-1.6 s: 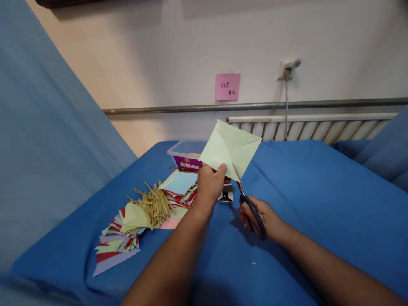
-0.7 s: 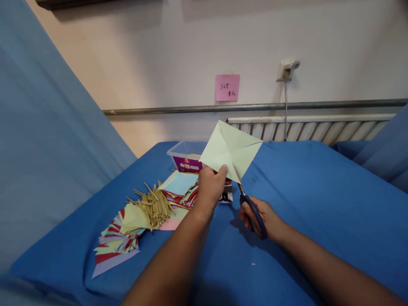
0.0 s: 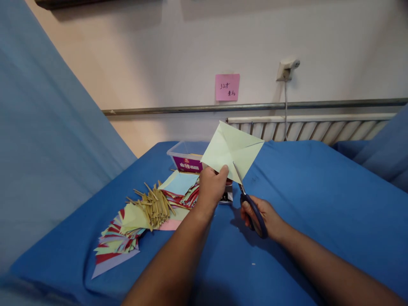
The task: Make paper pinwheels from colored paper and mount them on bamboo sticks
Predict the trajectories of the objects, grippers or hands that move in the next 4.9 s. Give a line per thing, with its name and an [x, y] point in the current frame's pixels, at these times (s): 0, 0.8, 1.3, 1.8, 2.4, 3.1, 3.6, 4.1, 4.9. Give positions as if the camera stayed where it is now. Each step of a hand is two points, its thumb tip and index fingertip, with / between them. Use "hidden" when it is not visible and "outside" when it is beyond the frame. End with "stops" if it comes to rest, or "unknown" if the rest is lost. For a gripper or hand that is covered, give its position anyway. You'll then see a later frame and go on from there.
pale green pinwheel paper: [232, 151] [231, 151] [227, 153] [201, 149] [203, 150] [201, 147] [229, 162] [237, 166] [235, 170]
dark-handled scissors: [244, 197] [245, 197] [245, 197] [243, 204] [258, 190] [249, 194] [237, 202] [244, 201] [244, 201]
left hand: [228, 167]/[230, 172] [227, 166]/[230, 173] [227, 166]/[228, 170] [204, 155]/[204, 154] [205, 156]/[206, 156] [204, 155]/[204, 154] [225, 167]/[225, 163] [230, 174]/[228, 161] [230, 174]/[229, 169]
right hand: [240, 203]/[241, 213] [239, 202]/[243, 212] [239, 203]/[243, 213] [237, 213]/[244, 219] [257, 195]/[263, 201] [251, 198]/[257, 202] [241, 209]/[245, 206] [251, 196]/[257, 171] [237, 195]/[233, 191]

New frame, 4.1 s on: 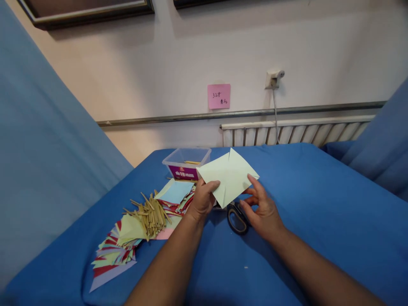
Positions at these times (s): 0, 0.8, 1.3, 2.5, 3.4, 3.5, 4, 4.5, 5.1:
pale green pinwheel paper: [229, 175] [228, 178] [231, 182] [234, 185] [234, 185] [235, 185] [232, 185] [238, 196] [242, 189]
left hand: [222, 183]/[220, 170] [222, 183]/[222, 177] [225, 185]/[222, 174] [236, 192]/[230, 179] [236, 193]/[228, 179] [236, 192]/[228, 179] [233, 191]/[228, 179] [236, 200]/[234, 189] [234, 191]/[226, 182]
right hand: [243, 203]/[248, 179] [230, 203]/[226, 199] [234, 205]/[233, 206] [239, 198]/[242, 203] [239, 198]/[242, 204] [239, 198]/[242, 204] [242, 193]/[248, 184] [237, 199]/[237, 188] [242, 190]/[244, 183]

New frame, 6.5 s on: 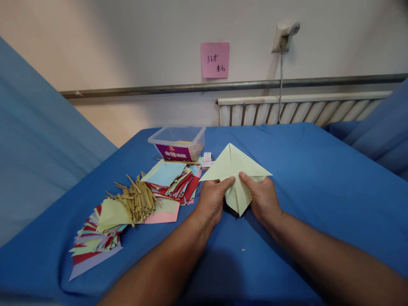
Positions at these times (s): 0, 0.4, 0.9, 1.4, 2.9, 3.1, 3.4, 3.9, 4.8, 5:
pale green pinwheel paper: [235, 173] [235, 173] [236, 172] [237, 172] [217, 166] [220, 168] [224, 170] [226, 172] [226, 173] [232, 177]
left hand: [237, 177]/[234, 169] [238, 177]/[234, 169] [236, 175]/[234, 169] [238, 177]/[234, 169] [217, 166]/[215, 159] [223, 170]/[220, 160] [231, 175]/[226, 162] [233, 175]/[228, 163] [233, 177]/[231, 168] [235, 182]/[234, 170]
right hand: [240, 173]/[241, 163] [241, 173]/[241, 164] [239, 175]/[239, 166] [240, 174]/[241, 165] [236, 185]/[230, 177] [233, 186]/[232, 185] [237, 180]/[239, 184] [238, 179]/[240, 183] [238, 176]/[242, 169] [242, 169]/[243, 162]

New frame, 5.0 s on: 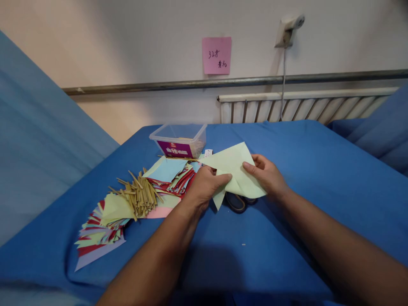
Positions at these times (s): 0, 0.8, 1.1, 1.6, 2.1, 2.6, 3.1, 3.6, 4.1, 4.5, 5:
pale green pinwheel paper: [233, 173] [244, 166] [247, 165] [240, 169] [219, 162] [226, 165] [230, 169] [231, 171] [230, 171] [230, 172] [234, 180]
left hand: [236, 177]/[235, 166] [232, 168]/[222, 158] [238, 169]/[240, 170] [239, 174]/[238, 170] [215, 161]/[216, 155] [226, 167]/[226, 159] [234, 172]/[233, 166] [236, 172]/[234, 166] [235, 172]/[234, 166] [235, 173]/[236, 166] [232, 182]/[233, 179]
right hand: [243, 165]/[244, 159] [242, 167]/[244, 159] [247, 164]/[251, 157] [238, 170]/[244, 161] [241, 177]/[234, 165] [235, 179]/[235, 181] [237, 174]/[240, 179] [238, 174]/[240, 180] [238, 174]/[240, 180] [237, 175]/[240, 181] [243, 167]/[249, 148]

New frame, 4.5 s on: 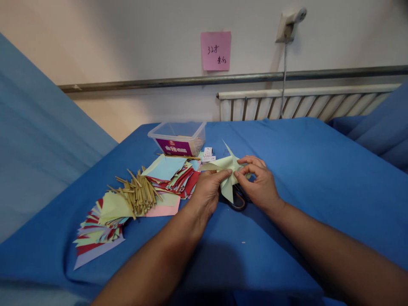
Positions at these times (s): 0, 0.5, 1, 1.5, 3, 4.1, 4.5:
pale green pinwheel paper: [229, 170] [234, 178] [234, 185] [234, 184] [231, 170] stops
left hand: [234, 171]/[235, 165] [231, 180]/[232, 177] [233, 188]/[237, 184] [232, 189]/[239, 184] [231, 169]/[231, 166] stops
right hand: [236, 173]/[240, 179] [243, 165]/[248, 146] [236, 183]/[234, 154] [234, 186]/[230, 171] [240, 170]/[244, 157] [240, 173]/[241, 179] [239, 173]/[241, 179]

